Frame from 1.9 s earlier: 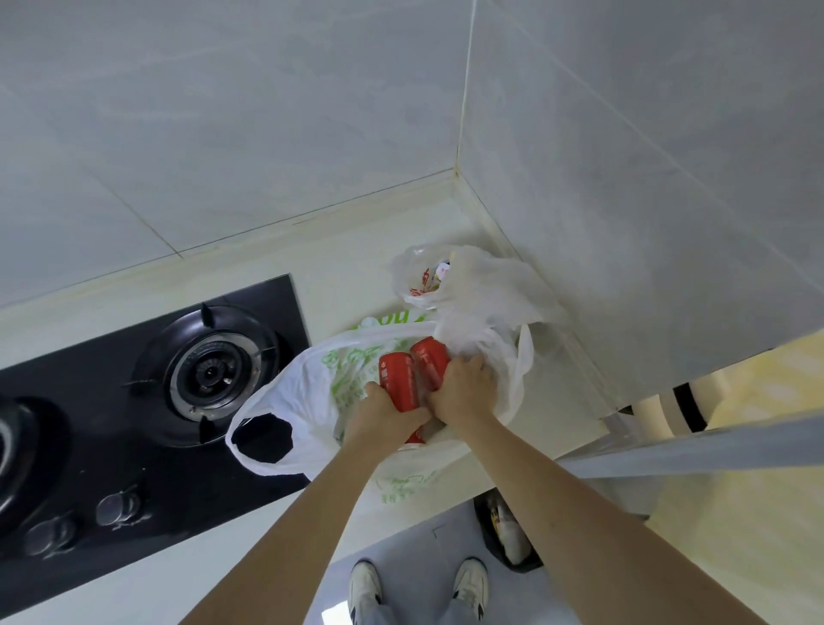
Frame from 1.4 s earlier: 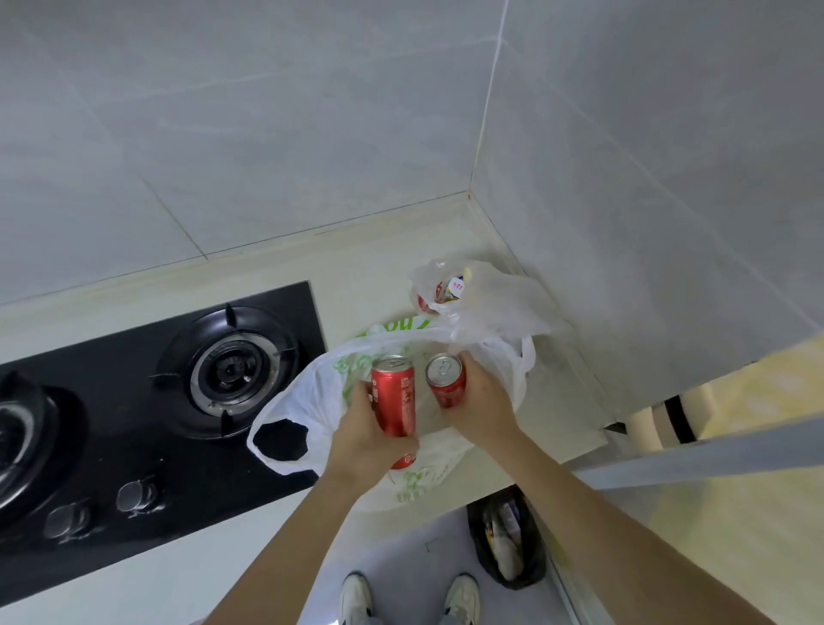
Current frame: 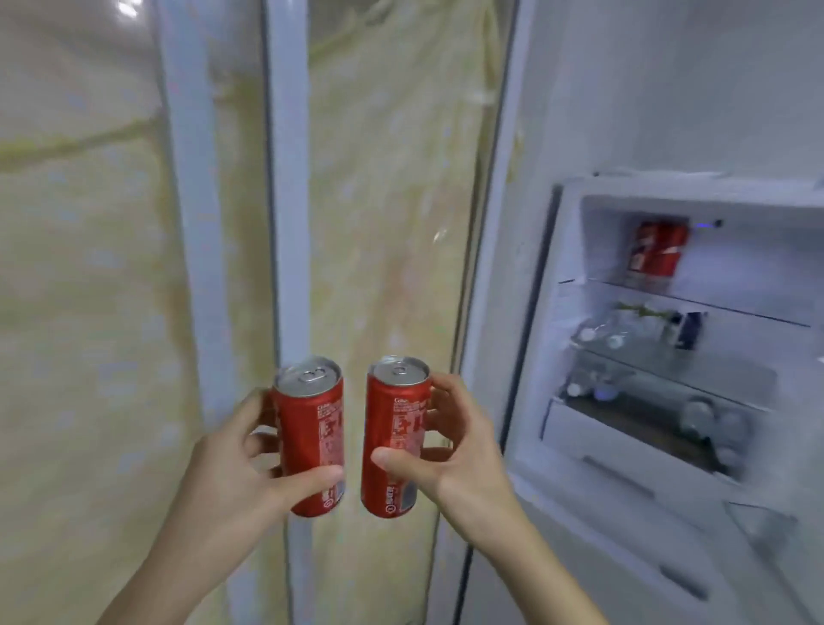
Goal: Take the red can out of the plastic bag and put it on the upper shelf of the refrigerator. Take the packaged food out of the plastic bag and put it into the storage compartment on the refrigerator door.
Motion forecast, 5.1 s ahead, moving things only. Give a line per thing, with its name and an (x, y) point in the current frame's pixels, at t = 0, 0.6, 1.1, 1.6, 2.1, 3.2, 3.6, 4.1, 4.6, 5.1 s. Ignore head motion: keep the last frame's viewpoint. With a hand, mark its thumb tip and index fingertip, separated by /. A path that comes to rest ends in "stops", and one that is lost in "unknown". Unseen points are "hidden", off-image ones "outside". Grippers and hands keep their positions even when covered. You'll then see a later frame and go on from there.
red cola can: (310, 438) (618, 262) (697, 256) (720, 262) (731, 260) (728, 259) (722, 257) (722, 257) hidden hidden
red cola can: (394, 437) (666, 272) (733, 260) (759, 268) (762, 264) (760, 261) (753, 261) (753, 261) hidden hidden
left hand: (348, 488)/(307, 413) (642, 279)/(615, 249) (707, 279)/(696, 247) (733, 275)/(730, 260) (743, 269)/(727, 257) (722, 273)/(704, 264) (653, 288)/(655, 266) (508, 321)/(500, 291) (154, 567)/(113, 508) unknown
right hand: (374, 459)/(407, 387) (648, 272)/(689, 248) (717, 267)/(760, 243) (746, 266)/(785, 250) (749, 262)/(782, 259) (751, 268)/(780, 268) (671, 293)/(697, 279) (530, 317)/(540, 297) (205, 544)/(216, 485) unknown

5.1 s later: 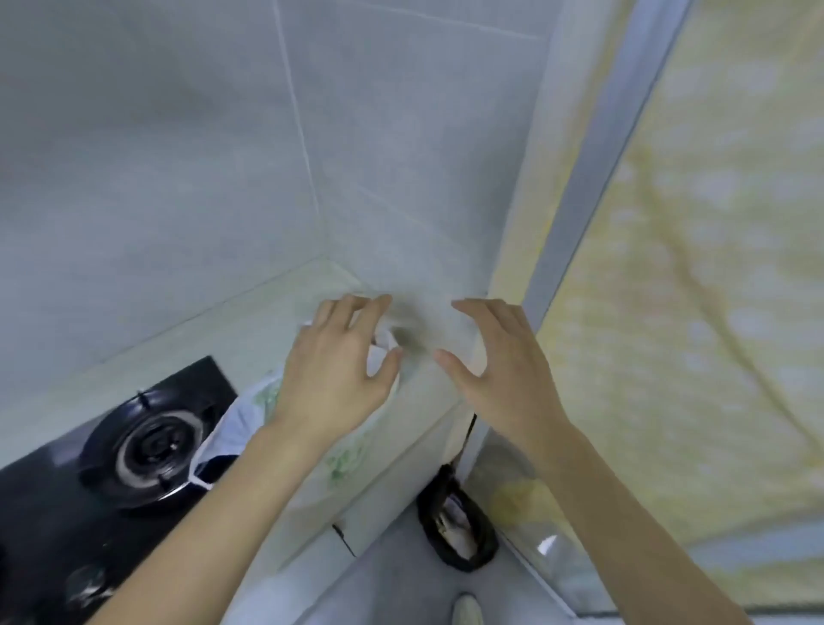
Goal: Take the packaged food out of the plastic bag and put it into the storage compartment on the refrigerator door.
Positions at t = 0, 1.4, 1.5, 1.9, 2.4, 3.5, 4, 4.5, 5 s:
white plastic bag with green print: (290, 419) (242, 366) (240, 359) (235, 346) (244, 326) stops
clear plastic bag with red logo: hidden (355, 335) (355, 335) (355, 335) (363, 333) (337, 354) (328, 381) (332, 398) (341, 397)
left hand: (395, 350)/(386, 301) (250, 405)/(237, 373) (243, 382)/(229, 356) (274, 386)/(250, 345) (322, 328)/(324, 325) (221, 277)/(229, 281) (262, 342)/(262, 317) (240, 401)/(250, 391) (259, 407)/(253, 405)
right hand: (436, 349)/(455, 305) (268, 385)/(282, 359) (264, 376)/(277, 349) (286, 389)/(293, 357) (333, 389)/(340, 369) (407, 244)/(391, 238) (354, 314)/(335, 310) (382, 355)/(381, 357) (368, 351)/(376, 353)

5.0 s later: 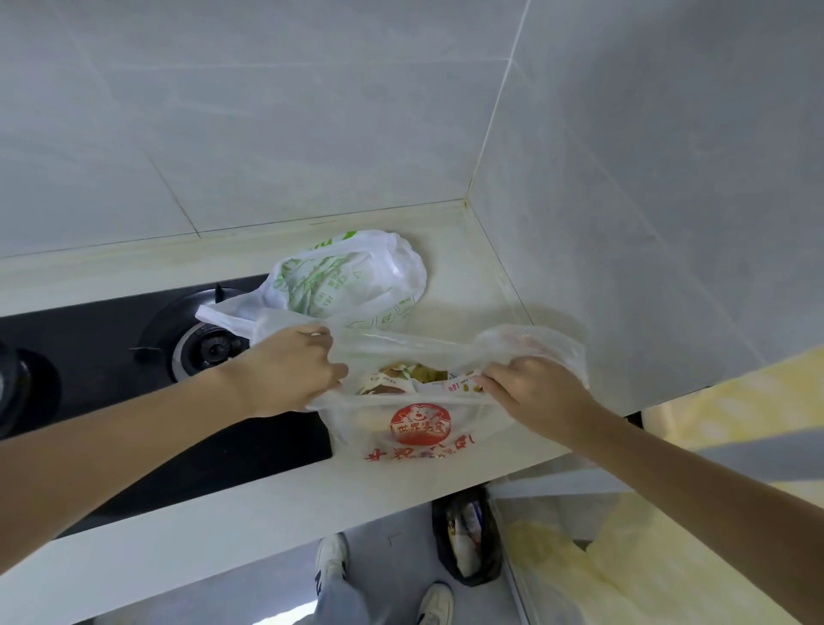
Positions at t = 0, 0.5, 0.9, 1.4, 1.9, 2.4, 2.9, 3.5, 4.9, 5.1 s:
clear plastic bag with red logo: (418, 397) (430, 409) (426, 411) (424, 411) (423, 396) (422, 392) (420, 401) (422, 393) (422, 405) (422, 405)
cream food pouch with brown logo: (384, 393) (384, 393) (384, 393) (384, 393) (384, 393) (384, 393) (384, 393) (384, 393) (468, 296) (608, 292)
gold and white snack packet: hidden hidden hidden hidden hidden hidden hidden hidden (521, 329) (659, 336)
left hand: (324, 385)/(319, 377) (334, 392)/(324, 380) (351, 376)/(311, 388) (343, 440)/(359, 371) (361, 421)/(368, 358) (354, 384)/(359, 364) (357, 431)/(367, 380) (352, 413)/(365, 360) (451, 270)/(460, 269) (596, 232)/(613, 232)
right hand: (482, 375)/(489, 379) (534, 443)/(495, 441) (504, 397)/(502, 385) (485, 450)/(466, 362) (470, 427)/(474, 354) (492, 349)/(482, 343) (473, 421)/(469, 362) (488, 402)/(477, 353) (538, 310)/(539, 306) (707, 314)/(720, 317)

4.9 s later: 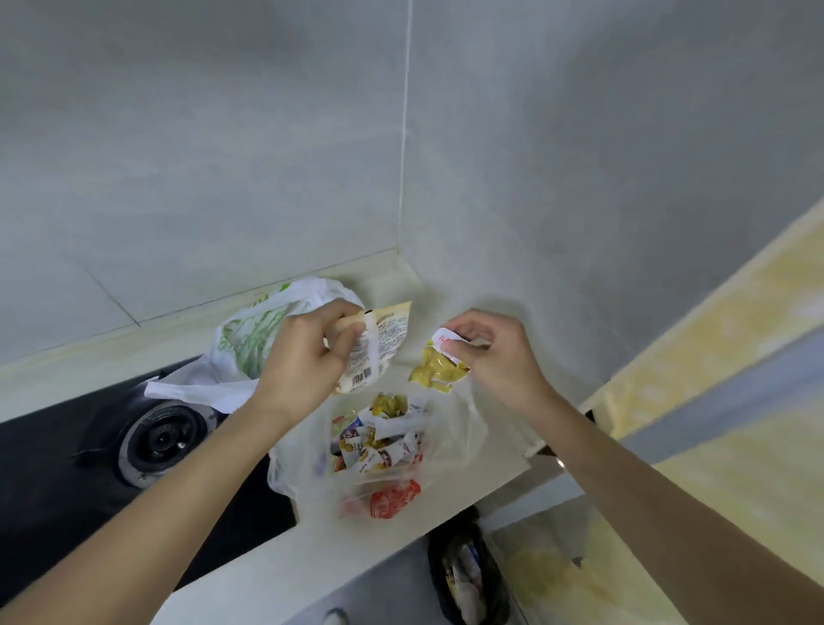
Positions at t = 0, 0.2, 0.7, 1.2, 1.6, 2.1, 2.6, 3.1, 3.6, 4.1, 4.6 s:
cream food pouch with brown logo: (371, 345) (450, 327) hidden hidden hidden hidden hidden hidden hidden hidden hidden
gold and white snack packet: (440, 362) (532, 349) hidden hidden hidden hidden hidden hidden hidden hidden hidden
left hand: (358, 324)/(365, 322) (444, 278)/(453, 277) unknown
right hand: (445, 344)/(444, 340) (549, 326)/(555, 327) unknown

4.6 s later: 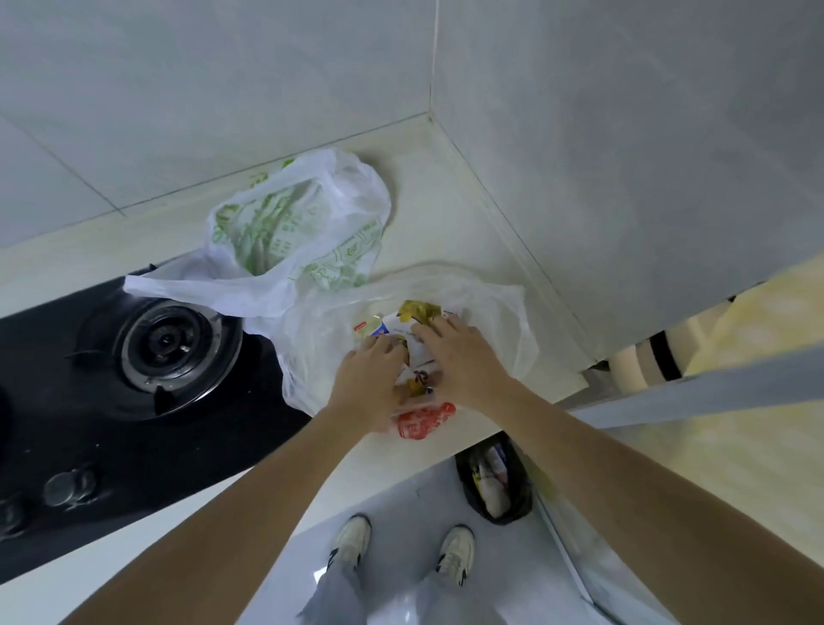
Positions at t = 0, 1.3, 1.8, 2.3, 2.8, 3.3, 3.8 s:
left hand: (424, 391)/(402, 360) (695, 216)/outside unknown
right hand: (433, 383)/(417, 330) outside unknown

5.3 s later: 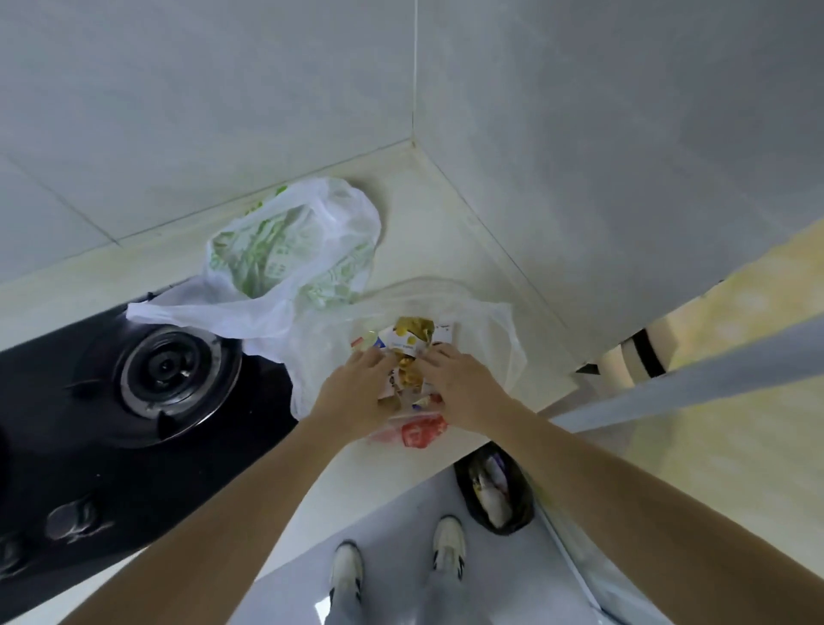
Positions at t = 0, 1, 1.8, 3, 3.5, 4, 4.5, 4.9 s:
left hand: (405, 404)/(398, 361) (377, 291)/(373, 304) unknown
right hand: (438, 404)/(419, 369) (460, 291)/(469, 293) unknown

